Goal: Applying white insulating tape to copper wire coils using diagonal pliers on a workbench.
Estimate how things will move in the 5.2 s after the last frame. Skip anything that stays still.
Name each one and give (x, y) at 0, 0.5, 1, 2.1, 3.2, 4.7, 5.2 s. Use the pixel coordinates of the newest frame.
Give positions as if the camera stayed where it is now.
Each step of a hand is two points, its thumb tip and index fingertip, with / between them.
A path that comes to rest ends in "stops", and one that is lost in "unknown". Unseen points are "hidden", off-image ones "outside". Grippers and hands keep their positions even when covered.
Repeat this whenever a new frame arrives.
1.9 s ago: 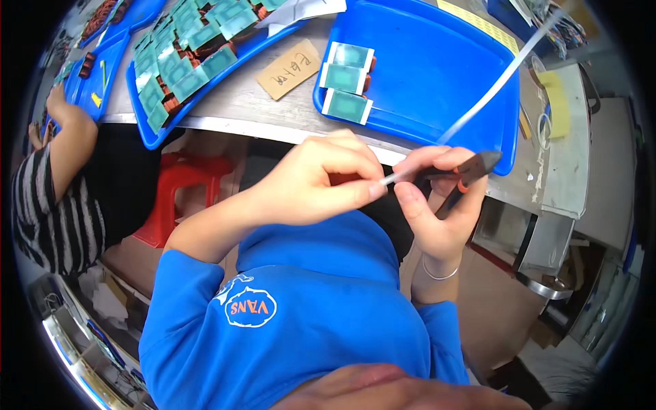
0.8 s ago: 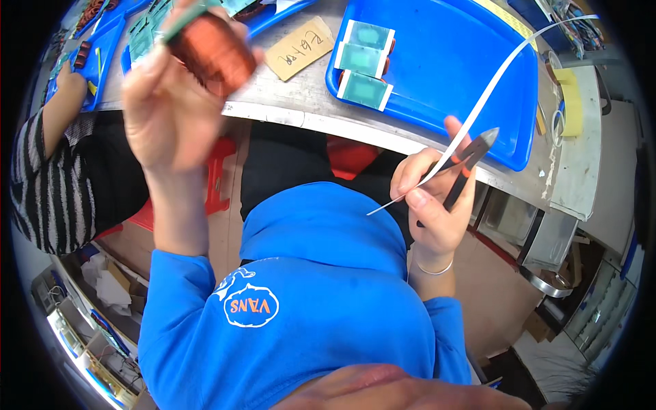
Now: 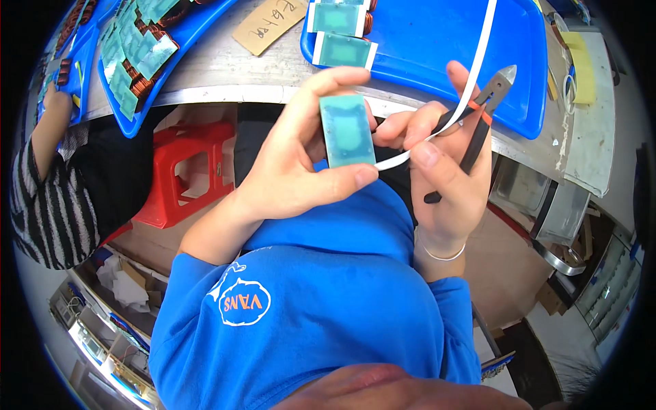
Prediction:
diagonal pliers with black and orange handles: (487, 102) (466, 97) (469, 97) (472, 105) (469, 93) (484, 117) (470, 104)
long white insulating tape strip: (476, 68) (462, 72) (466, 73) (476, 81) (473, 56) (480, 76) (476, 73)
copper coil with green base plate: (347, 131) (345, 124) (349, 122) (345, 118) (312, 111) (338, 118) (313, 112)
left hand: (370, 181)/(362, 73) (329, 174)/(357, 71) (329, 174)/(356, 73) (343, 168)/(353, 67) (325, 170)/(310, 47) (345, 172)/(339, 63) (323, 167)/(317, 56)
right hand: (424, 147)/(443, 63) (409, 136)/(427, 69) (405, 132)/(428, 68) (401, 122)/(441, 70) (377, 137)/(422, 84) (401, 131)/(445, 94) (395, 131)/(451, 85)

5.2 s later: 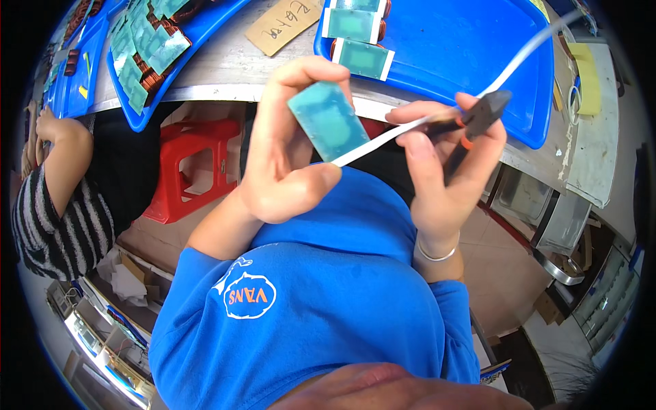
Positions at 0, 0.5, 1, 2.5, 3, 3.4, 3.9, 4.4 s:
diagonal pliers with black and orange handles: (479, 119) (370, 159) (371, 157) (529, 139) (505, 117) (503, 122) (501, 122) (494, 121)
long white insulating tape strip: (487, 90) (460, 63) (468, 59) (527, 94) (510, 93) (503, 96) stops
copper coil with green base plate: (329, 121) (288, 109) (300, 119) (362, 135) (371, 138) (373, 143) (369, 140) (364, 141)
left hand: (338, 175)/(334, 65) (316, 144)/(296, 59) (331, 143)/(305, 73) (377, 178)/(367, 70) (369, 189)/(380, 84) (356, 194)/(384, 96) (369, 187)/(380, 92) (368, 185)/(378, 99)
right hand: (406, 142)/(461, 99) (369, 185)/(373, 142) (372, 177)/(369, 137) (458, 154)/(502, 115) (438, 145)/(469, 100) (434, 147)/(466, 103) (430, 149)/(464, 96) (422, 141)/(456, 103)

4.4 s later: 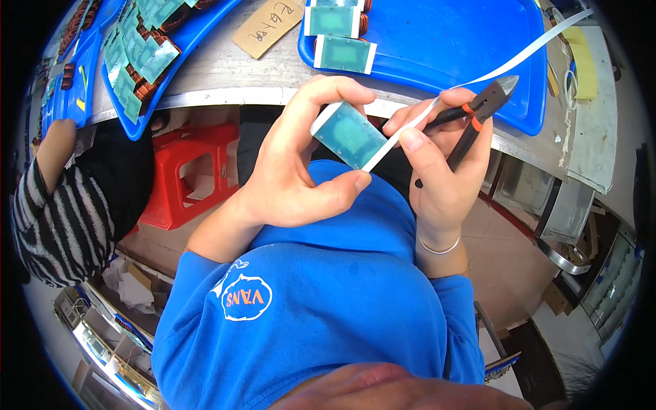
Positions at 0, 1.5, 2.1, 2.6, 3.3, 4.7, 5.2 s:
diagonal pliers with black and orange handles: (483, 106) (370, 148) (438, 126) (494, 104) (491, 105) (462, 101) (458, 117)
long white insulating tape strip: (487, 77) (476, 69) (514, 80) (510, 14) (520, 2) outside (499, 14)
copper coil with green base plate: (351, 135) (297, 122) (326, 132) (324, 6) outside stops
left hand: (357, 179)/(362, 92) (326, 138)/(311, 96) (344, 155)/(345, 110) (325, 33)/outside outside outside outside
right hand: (409, 131)/(443, 91) (378, 168)/(368, 125) (374, 170)/(397, 117) (445, 136)/(456, 97) (441, 131)/(463, 95) (415, 135)/(432, 96) (410, 145)/(431, 101)

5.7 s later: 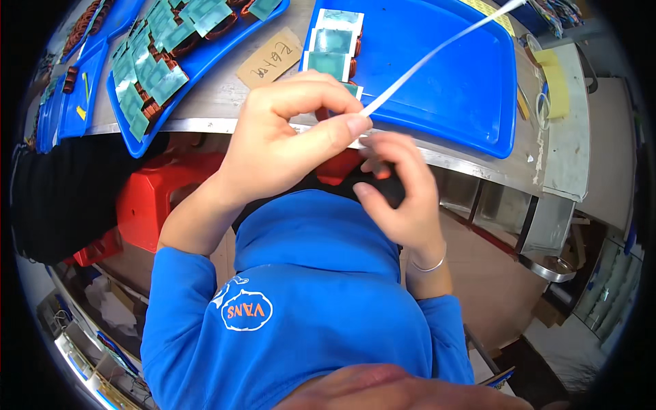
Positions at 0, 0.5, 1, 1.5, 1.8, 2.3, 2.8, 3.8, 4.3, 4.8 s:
diagonal pliers with black and orange handles: (379, 169) (453, 161) (485, 162) (477, 128) (457, 123) (453, 122) (453, 123) (453, 131) (412, 171) (357, 178)
long white insulating tape strip: (436, 51) (486, 109) (479, 119) (449, 114) (434, 118) (438, 131) (441, 138) (454, 147) (449, 129) (445, 118)
copper coil with green base plate: (263, 7) (263, 7) (249, 4) (308, 130) (332, 156) (338, 159) (340, 162) (339, 161) (292, 136) (291, 139)
left hand: (352, 132)/(355, 131) (288, 83)/(302, 45) (254, 8)/outside (302, 140)/(307, 69) (344, 191)/(336, 109) (330, 204)/(343, 115) (331, 207)/(345, 118) (339, 202)/(346, 122) (307, 164)/(301, 95) (315, 164)/(303, 108)
right hand: (366, 183)/(378, 144) (390, 165)/(434, 136) (412, 179)/(491, 113) (410, 164)/(466, 90) (404, 164)/(442, 95) (399, 161)/(435, 96) (397, 164)/(433, 96) (388, 162)/(438, 100) (388, 194)/(399, 142) (356, 202)/(350, 158)

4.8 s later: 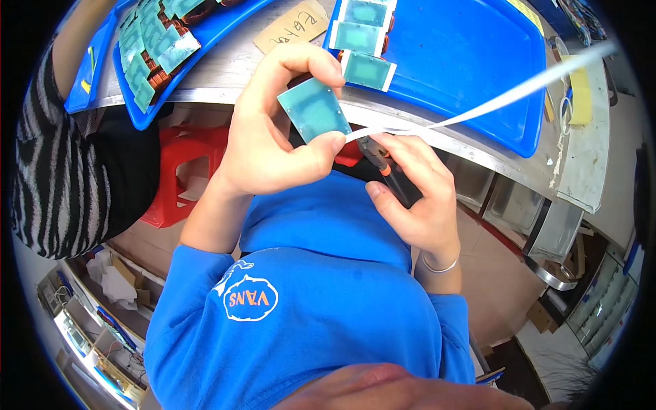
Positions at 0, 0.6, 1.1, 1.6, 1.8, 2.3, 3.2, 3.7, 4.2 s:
diagonal pliers with black and orange handles: (379, 161) (375, 157) (378, 164) (520, 152) (513, 139) (505, 114) (497, 116) (496, 117) (499, 125)
long white insulating tape strip: (487, 107) (486, 105) (491, 78) (542, 125) (522, 115) (525, 128) (509, 123) (507, 124) (504, 122)
copper coil with green base plate: (314, 111) (318, 115) (317, 143) (362, 151) (357, 147) (376, 126) (376, 135) (372, 134) (370, 138)
left hand: (338, 141)/(330, 76) (338, 139)/(331, 82) (357, 136)/(355, 132) (385, 187)/(387, 122) (380, 187)/(368, 94) (375, 151)/(384, 97) (371, 187)/(382, 87) (377, 183)/(382, 92) (378, 184)/(386, 100)
right hand: (376, 186)/(375, 138) (378, 177)/(374, 135) (381, 185)/(379, 149) (438, 147)/(490, 120) (443, 150)/(490, 103) (450, 143)/(472, 87) (429, 147)/(459, 89) (423, 148)/(453, 91) (428, 143)/(458, 93)

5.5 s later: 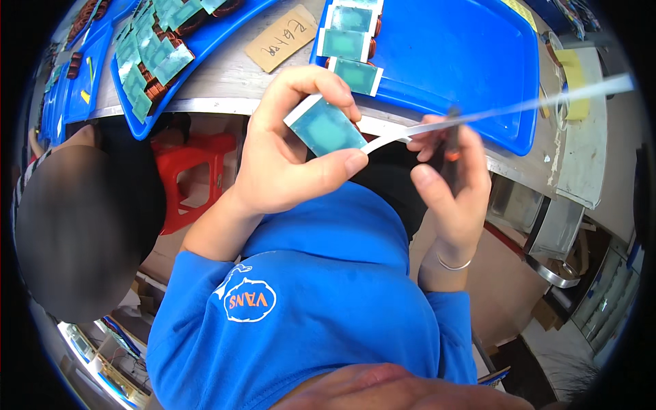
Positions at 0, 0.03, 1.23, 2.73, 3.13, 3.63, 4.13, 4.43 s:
diagonal pliers with black and orange handles: (451, 141) (441, 151) (385, 160) (493, 119) (482, 117) (381, 157) (488, 148) (390, 158)
long white insulating tape strip: (497, 112) (497, 110) (493, 106) (498, 34) (540, 32) (529, 69) (548, 109) (526, 105)
copper coil with green base plate: (326, 128) (323, 124) (316, 132) outside stops
left hand: (357, 170)/(345, 94) (357, 163)/(340, 90) (344, 151)/(328, 107) outside outside (367, 125)/(365, 118) (367, 154)/(382, 131) outside
right hand: (415, 166)/(434, 111) (410, 172)/(425, 121) (395, 183)/(384, 140) (449, 148)/(465, 112) (435, 149)/(453, 112) (376, 175)/(379, 140) (414, 149)/(454, 125) (380, 173)/(386, 152)

